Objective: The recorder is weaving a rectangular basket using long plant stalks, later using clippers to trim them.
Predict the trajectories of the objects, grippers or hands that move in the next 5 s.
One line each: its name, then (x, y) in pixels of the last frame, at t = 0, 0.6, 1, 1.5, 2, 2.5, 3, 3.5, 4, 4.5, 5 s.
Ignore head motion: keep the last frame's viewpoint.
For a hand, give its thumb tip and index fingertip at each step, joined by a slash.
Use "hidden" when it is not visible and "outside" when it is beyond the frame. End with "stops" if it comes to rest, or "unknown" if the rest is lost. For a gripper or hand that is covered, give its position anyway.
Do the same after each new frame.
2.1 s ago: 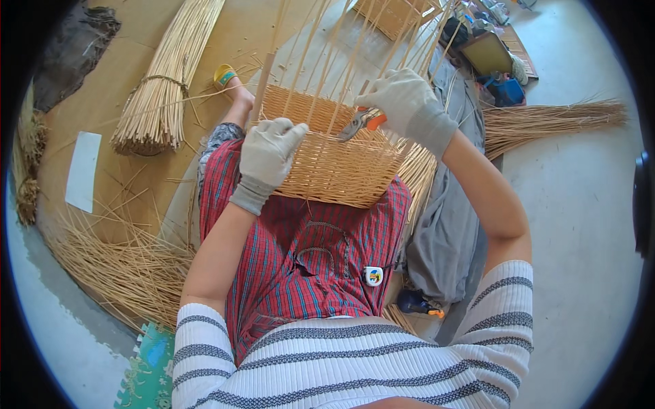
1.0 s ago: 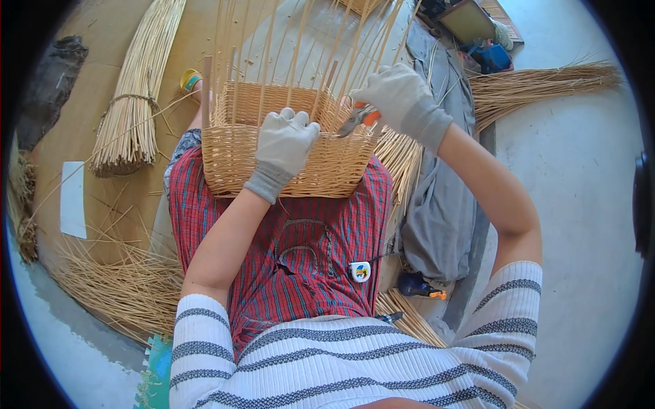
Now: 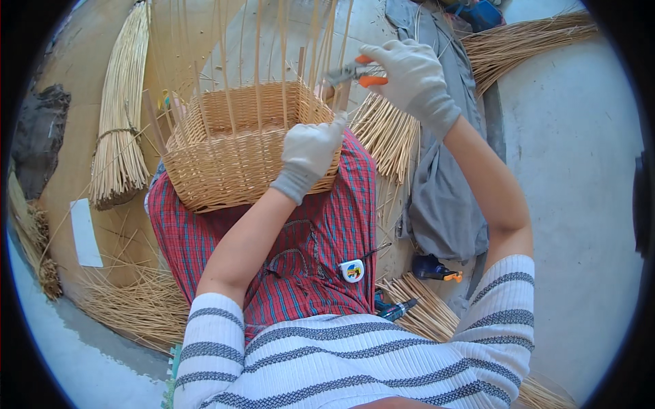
rectangular wicker basket: (251, 148) (265, 140) (268, 140) (257, 142) (257, 142) (262, 140) (239, 154) (276, 168) (265, 165) (261, 168) (250, 172)
orange-handled clippers: (355, 74) (338, 132) (376, 117) (363, 104) (357, 108) (398, 129) (346, 157) (259, 200) (259, 196) (231, 123) (243, 123)
left hand: (338, 138)/(335, 129) (310, 151)/(309, 148) (331, 156)/(325, 150) (312, 129)/(306, 127) (317, 130)/(317, 122) (315, 127)/(320, 103) (300, 130)/(303, 108) (191, 175)/(189, 150) (200, 174)/(184, 148) (197, 161)/(188, 145) (198, 171)/(186, 154)
right hand: (374, 81)/(368, 55) (349, 146)/(357, 116) (382, 130)/(389, 104) (383, 96)/(366, 81) (375, 99)/(362, 89) (385, 140)/(378, 137) (334, 161)/(331, 156) (250, 216)/(258, 203) (255, 221)/(268, 195) (247, 121)/(232, 100) (257, 111)/(247, 100)

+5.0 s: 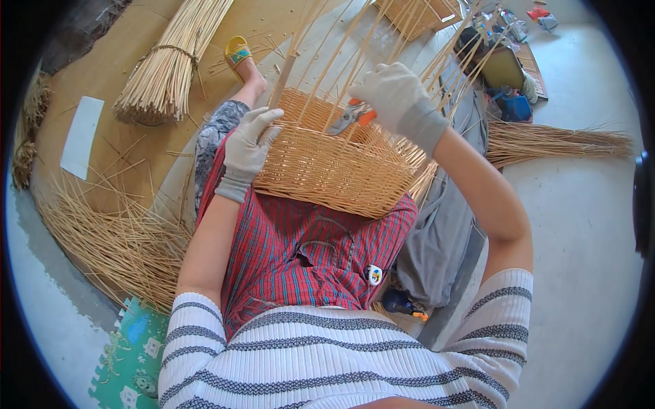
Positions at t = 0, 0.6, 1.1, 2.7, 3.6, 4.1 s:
orange-handled clippers: (351, 116) (352, 123) (343, 122) (383, 136) (404, 148) (424, 154)
left hand: (278, 131)/(281, 110) (374, 162)/(387, 144) (373, 169)/(383, 160) (348, 146)/(340, 141) (365, 152)/(357, 148) (382, 161)/(376, 158)
right hand: (368, 113)/(364, 100) (371, 118)/(362, 108) (364, 114)/(359, 107) (408, 129)/(397, 121) (426, 149)/(420, 137) (441, 151)/(437, 144)

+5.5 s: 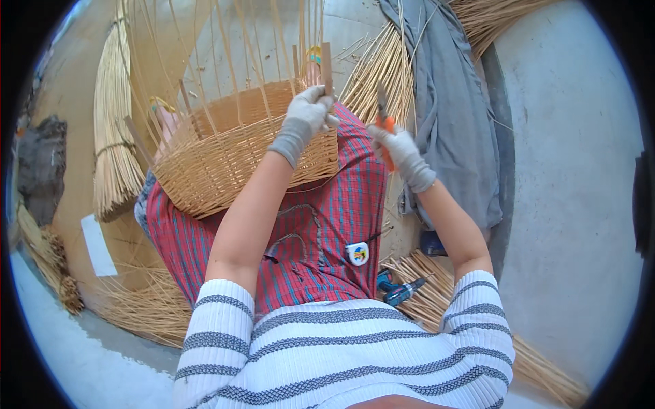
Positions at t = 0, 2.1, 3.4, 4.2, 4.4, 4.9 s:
rectangular wicker basket: (246, 150) (221, 164) (223, 159) stops
orange-handled clippers: (384, 121) (194, 128) (249, 113) (234, 112) (223, 113) (297, 94)
left hand: (332, 95)/(335, 87) (180, 155)/(178, 158) (224, 140)/(219, 138) (204, 151)/(203, 136) (201, 151)/(200, 133) (213, 151)/(215, 131)
right hand: (370, 129)/(373, 130) (200, 110)/(190, 107) (263, 95)/(252, 86) (254, 92)/(239, 85) (243, 90)/(226, 86) (320, 88)/(301, 71)

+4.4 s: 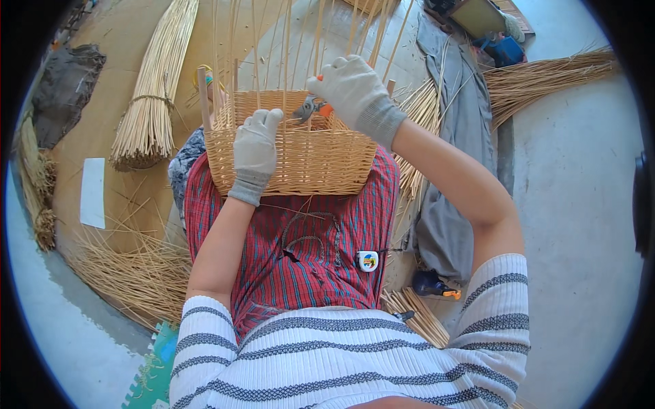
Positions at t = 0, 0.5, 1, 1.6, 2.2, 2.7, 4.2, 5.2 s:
rectangular wicker basket: (290, 145) (292, 144) (291, 143) (295, 143) (289, 140) (307, 136) (278, 145) (283, 138)
orange-handled clippers: (311, 107) (378, 117) (395, 120) (393, 163) (387, 179) (362, 186) (252, 112) (281, 105)
left hand: (269, 132)/(278, 115) (285, 136)/(297, 119) (354, 134)/(356, 125) (349, 135)/(352, 132) (375, 117)/(369, 112) (315, 134)/(325, 95) (317, 141)/(315, 142) (341, 180)/(351, 172)
right hand: (337, 96)/(323, 86) (397, 118)/(388, 100) (409, 116)/(405, 104) (394, 175)/(401, 154) (374, 184)/(387, 172) (341, 186)/(353, 173) (265, 94)/(263, 88) (291, 89)/(288, 84)

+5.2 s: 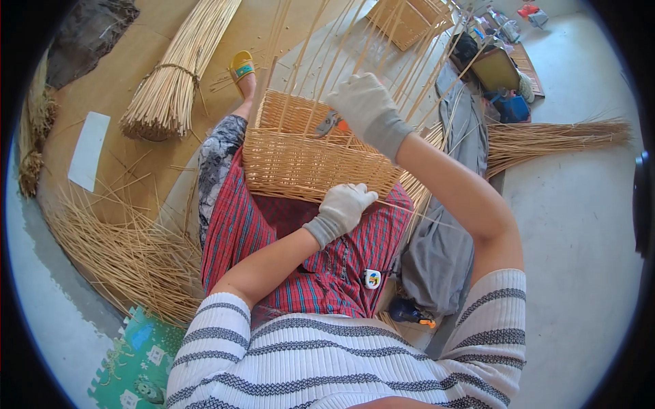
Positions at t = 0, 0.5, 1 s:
orange-handled clippers: (332, 122) (347, 129) (365, 137)
long thin plant stalk: (401, 209) (390, 224) (384, 231)
left hand: (362, 203)/(372, 197) (356, 204)/(356, 201) (347, 211)/(348, 208)
right hand: (345, 110)/(343, 104) (360, 115)/(357, 112) (380, 128)/(378, 123)

